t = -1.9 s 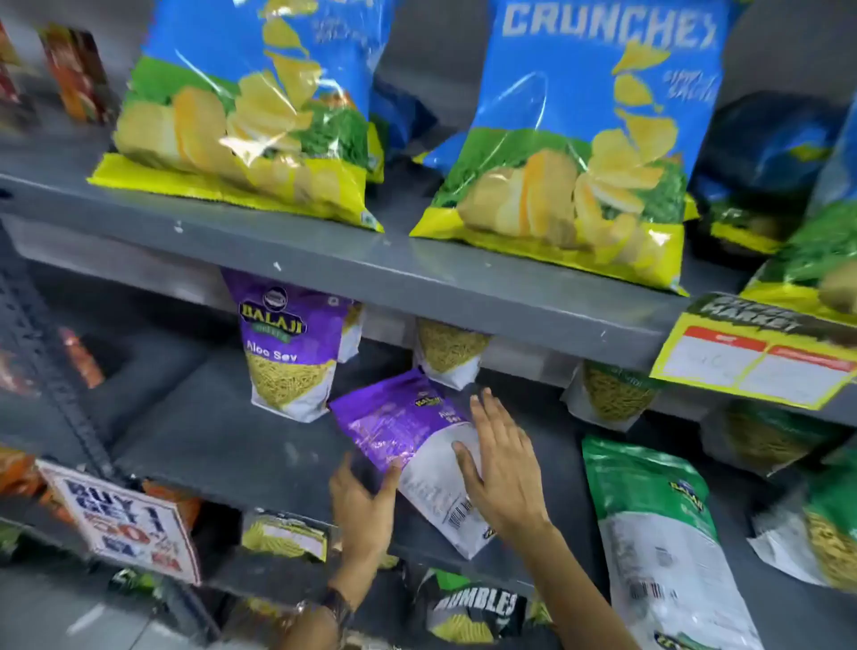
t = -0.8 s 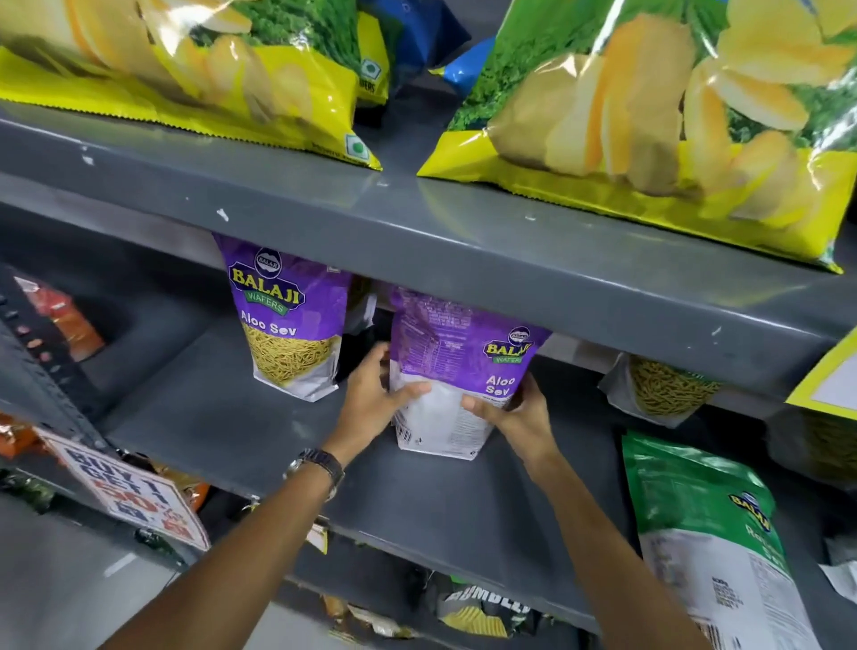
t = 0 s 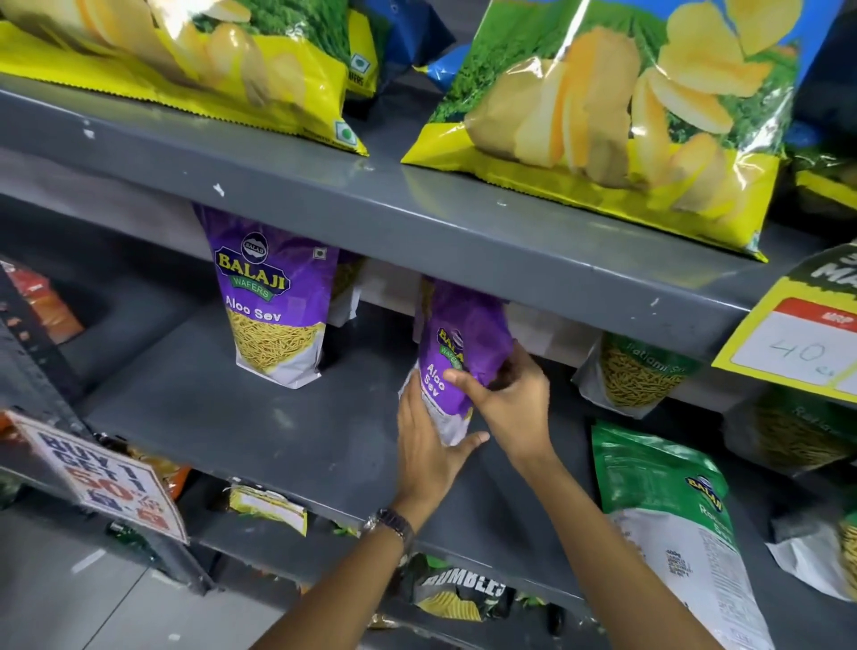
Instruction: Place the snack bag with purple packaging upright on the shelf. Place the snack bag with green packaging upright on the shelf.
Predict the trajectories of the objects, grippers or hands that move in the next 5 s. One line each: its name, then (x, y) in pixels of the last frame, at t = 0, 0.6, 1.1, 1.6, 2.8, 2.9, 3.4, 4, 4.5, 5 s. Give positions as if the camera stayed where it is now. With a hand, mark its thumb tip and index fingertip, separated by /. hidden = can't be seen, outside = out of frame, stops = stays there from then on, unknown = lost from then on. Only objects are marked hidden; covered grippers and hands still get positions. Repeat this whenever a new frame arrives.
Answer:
purple Aloo Sev snack bag: (455, 359) (445, 366) (448, 356) (447, 355) (436, 361) stops
green Ratlami Sev snack bag: (676, 533) (676, 533) (676, 533) (676, 533) (676, 533) (689, 563) (730, 521) (724, 472) (769, 484) (769, 473)
left hand: (491, 434)/(421, 368) (447, 425)/(406, 372) (390, 391)/(380, 340) (424, 398)/(401, 355) (577, 494)/(559, 469) (643, 537)/(611, 520) (681, 550)/(647, 498) (645, 482)/(619, 415) (691, 499)/(654, 460) (751, 543)/(685, 458)
right hand: (444, 375)/(474, 361) (451, 355)/(505, 304) (460, 368)/(495, 332) (482, 362)/(496, 355) (650, 447)/(688, 447) (698, 491)/(739, 506) (738, 512)/(750, 507) (740, 475)/(773, 448) (756, 486)/(788, 453) (753, 501)/(781, 497)

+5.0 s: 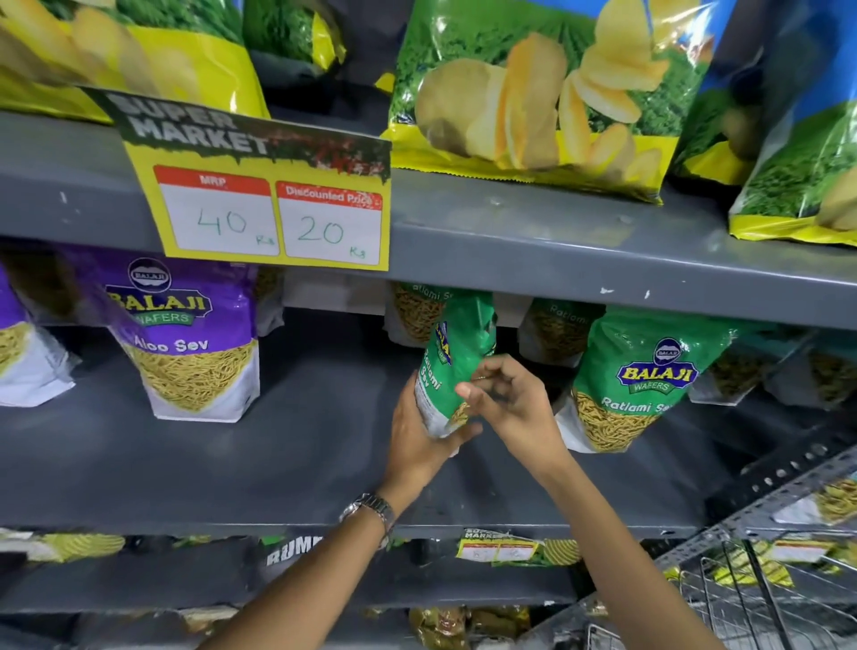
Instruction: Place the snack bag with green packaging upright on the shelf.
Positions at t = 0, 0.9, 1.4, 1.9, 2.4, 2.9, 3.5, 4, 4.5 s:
green Ratlami Sev snack bag: (640, 379) (640, 379) (640, 379) (640, 379) (640, 379) (631, 388) (654, 426) (658, 434) (670, 446)
left hand: (485, 427)/(435, 370) (426, 401)/(405, 354) (450, 395)/(419, 362) (453, 400)/(424, 367) (534, 455)/(512, 417) (601, 384)/(581, 387) (615, 435)/(602, 433) (630, 445)/(611, 436) (434, 421)/(397, 406)
right hand: (456, 391)/(469, 379) (485, 361)/(520, 329) (486, 367)/(508, 344) (485, 371)/(505, 345) (648, 412)/(661, 412) (665, 410)/(659, 395) (697, 460)/(684, 452) (709, 471)/(695, 458) (501, 451)/(523, 423)

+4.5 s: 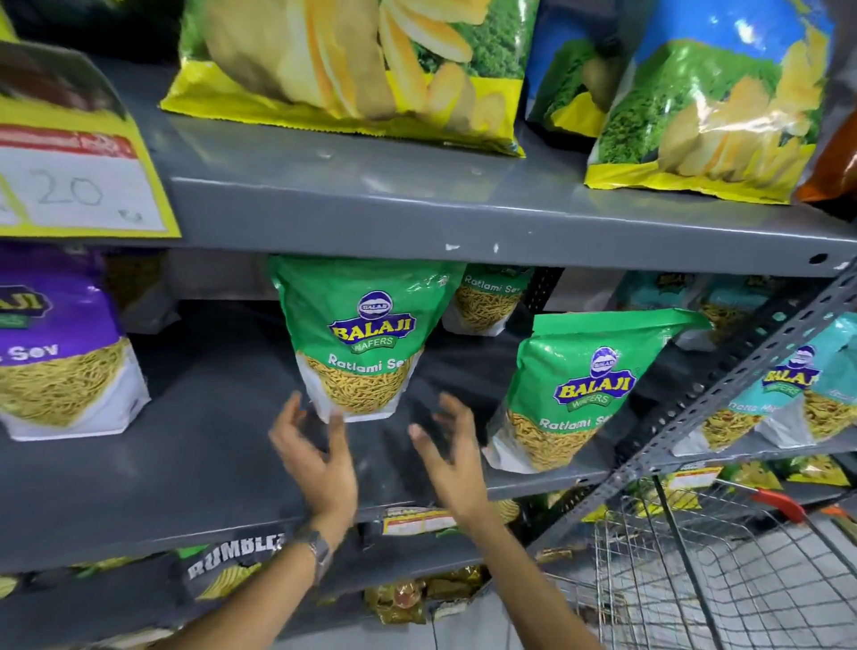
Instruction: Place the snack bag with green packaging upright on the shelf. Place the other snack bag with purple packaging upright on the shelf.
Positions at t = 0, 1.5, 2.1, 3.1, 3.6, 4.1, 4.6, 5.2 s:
purple Aloo Sev snack bag: (60, 342) (60, 342) (60, 342) (36, 340) outside outside outside outside
green Ratlami Sev snack bag: (364, 335) (399, 399) (427, 405) stops
left hand: (337, 405)/(303, 394) (339, 437)/(340, 419) (149, 436)/(148, 404) outside outside outside outside outside
right hand: (410, 427)/(433, 395) (427, 453)/(433, 418) (243, 535)/(255, 504) (68, 396)/(64, 387) (28, 450)/(39, 441) (41, 463)/(59, 445) outside outside

